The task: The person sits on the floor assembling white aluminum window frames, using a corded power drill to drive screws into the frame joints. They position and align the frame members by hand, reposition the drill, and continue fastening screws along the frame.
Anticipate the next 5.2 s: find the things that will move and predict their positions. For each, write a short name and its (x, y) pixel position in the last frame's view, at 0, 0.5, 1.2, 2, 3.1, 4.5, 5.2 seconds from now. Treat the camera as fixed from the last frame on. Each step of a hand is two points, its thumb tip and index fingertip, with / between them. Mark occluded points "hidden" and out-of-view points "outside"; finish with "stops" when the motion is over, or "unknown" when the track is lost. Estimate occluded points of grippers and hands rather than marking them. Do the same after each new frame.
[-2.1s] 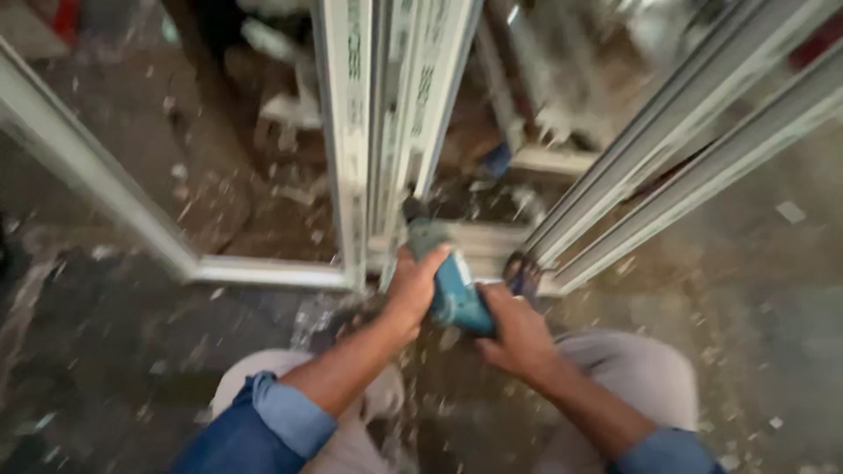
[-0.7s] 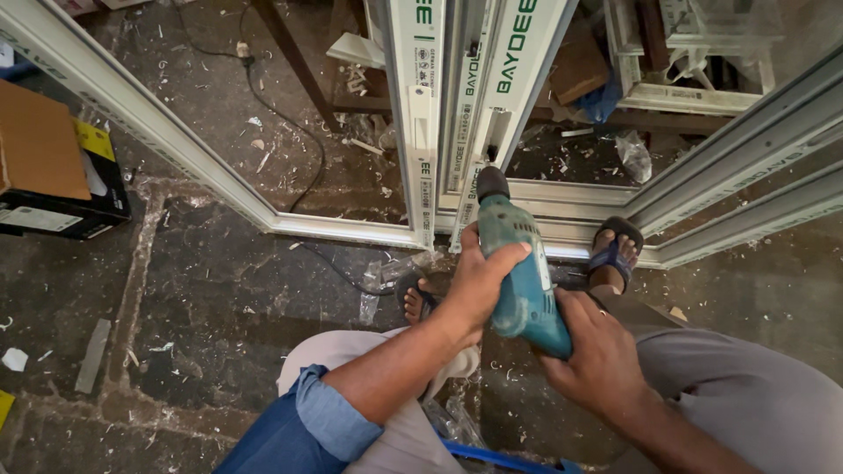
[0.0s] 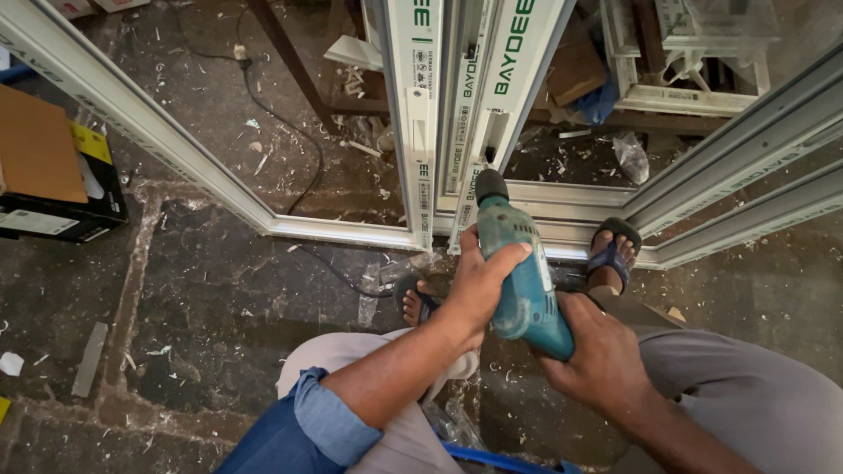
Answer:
left hand: (521, 247)/(498, 222) (521, 246)/(496, 222) (520, 245)/(495, 223) (522, 244)/(501, 222) (515, 244)/(497, 224) (526, 253)/(500, 204) (521, 245)/(508, 219)
right hand: (537, 348)/(551, 300) (542, 349)/(553, 296) (541, 347)/(554, 294) (541, 352)/(555, 293) (538, 348)/(552, 289) (556, 359)/(567, 292) (538, 352)/(552, 292)

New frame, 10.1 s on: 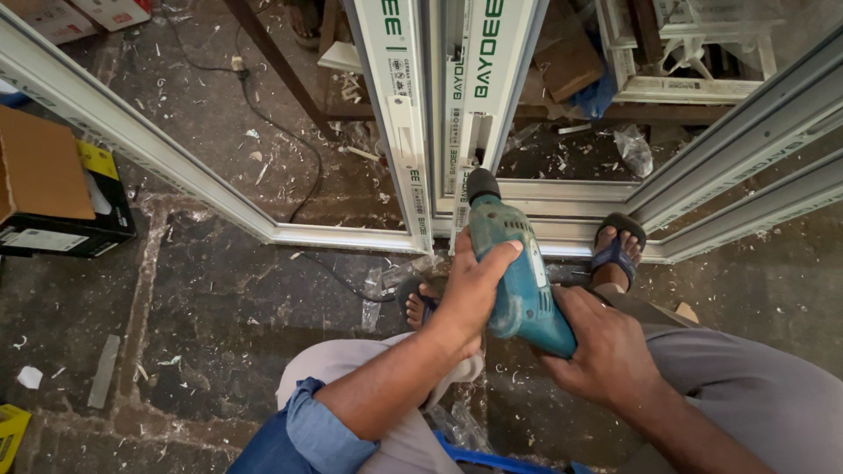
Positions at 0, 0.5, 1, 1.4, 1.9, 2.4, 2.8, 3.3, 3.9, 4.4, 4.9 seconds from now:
teal corded power drill: (512, 267) (513, 267) (510, 269) (515, 275) (517, 270) (521, 268) (520, 267) (523, 265) stops
right hand: (542, 349)/(553, 290) (542, 348)/(552, 291) (541, 350)/(550, 295) (542, 363)/(557, 298) (549, 356)/(561, 291) (552, 354)/(563, 289) (552, 351)/(561, 290) (555, 349)/(565, 289) (560, 347)/(568, 287) stops

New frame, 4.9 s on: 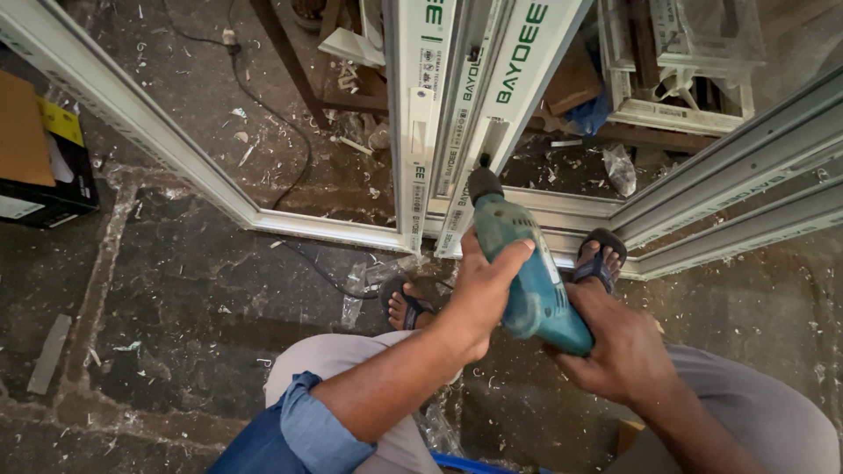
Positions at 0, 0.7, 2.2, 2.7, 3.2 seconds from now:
teal corded power drill: (523, 267) (522, 272) (515, 275) (520, 302) (532, 320)
left hand: (525, 245)/(509, 229) (526, 250)/(512, 233) (520, 254)/(503, 230) (505, 255)/(508, 255) (534, 273)/(537, 283)
right hand: (554, 351)/(561, 291) (546, 354)/(559, 297) (544, 360)/(555, 295) (556, 392)/(566, 323) (539, 410)/(561, 320)

